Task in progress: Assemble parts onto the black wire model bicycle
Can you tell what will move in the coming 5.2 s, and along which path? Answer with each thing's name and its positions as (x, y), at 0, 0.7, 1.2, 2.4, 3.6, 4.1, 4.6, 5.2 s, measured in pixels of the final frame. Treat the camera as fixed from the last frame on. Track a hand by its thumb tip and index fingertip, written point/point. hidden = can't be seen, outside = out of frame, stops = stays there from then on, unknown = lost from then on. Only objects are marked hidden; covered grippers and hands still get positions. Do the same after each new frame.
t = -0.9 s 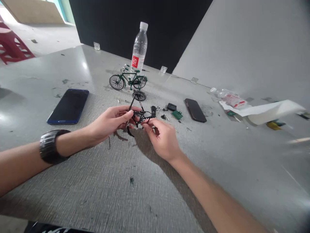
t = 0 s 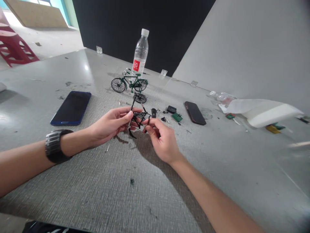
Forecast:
black wire model bicycle: (136, 118) (140, 119) (140, 119) (138, 118) (131, 113) stops
small dark-handled screwdriver: hidden hidden hidden hidden (153, 120) (165, 117) (167, 119) (161, 122)
left hand: (135, 112)/(142, 110) (142, 130)/(146, 118) (141, 128)/(146, 117) (140, 123)/(144, 116) (134, 112)/(136, 106) (133, 111)/(134, 105) (132, 110)/(134, 106) (134, 113)/(136, 107)
right hand: (146, 127)/(143, 126) (141, 132)/(141, 132) (139, 134)/(147, 128) (141, 130)/(152, 123) (155, 119)/(149, 118) (169, 113)/(164, 111) (169, 116)/(164, 116) (163, 119)/(156, 119)

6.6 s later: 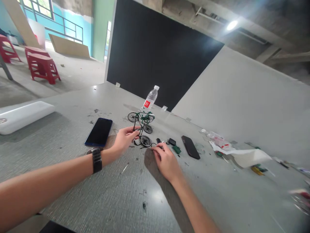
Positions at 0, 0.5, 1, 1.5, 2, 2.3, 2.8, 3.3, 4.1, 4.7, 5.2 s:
small dark-handled screwdriver: (156, 150) (159, 153) (182, 147) (182, 158) (179, 162) (179, 162) stops
left hand: (140, 131)/(140, 128) (142, 133)/(141, 129) (143, 134)/(141, 130) (144, 136)/(141, 131) (144, 136)/(141, 132) (144, 136)/(142, 132) stops
right hand: (155, 151)/(151, 150) (159, 152)/(154, 150) (183, 148)/(178, 146) (181, 156)/(175, 154) (177, 159)/(170, 158) (178, 160)/(169, 159) (176, 161)/(168, 160) stops

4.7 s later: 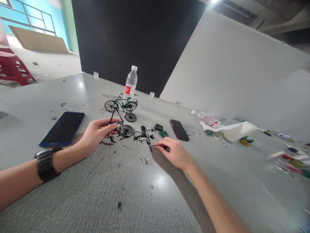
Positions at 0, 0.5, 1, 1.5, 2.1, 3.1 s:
black wire model bicycle: (119, 126) (118, 126) (119, 126) (119, 126) (119, 128) (123, 134)
left hand: (119, 124)/(120, 120) (119, 125)/(120, 121) (119, 124)/(120, 121) (119, 125)/(121, 122) (121, 128)/(123, 125) (125, 138)/(126, 134)
right hand: (159, 145)/(155, 147) (160, 147)/(154, 147) (159, 147)/(152, 148) (158, 147)/(154, 148) (157, 147)/(153, 149) (153, 148)/(150, 147)

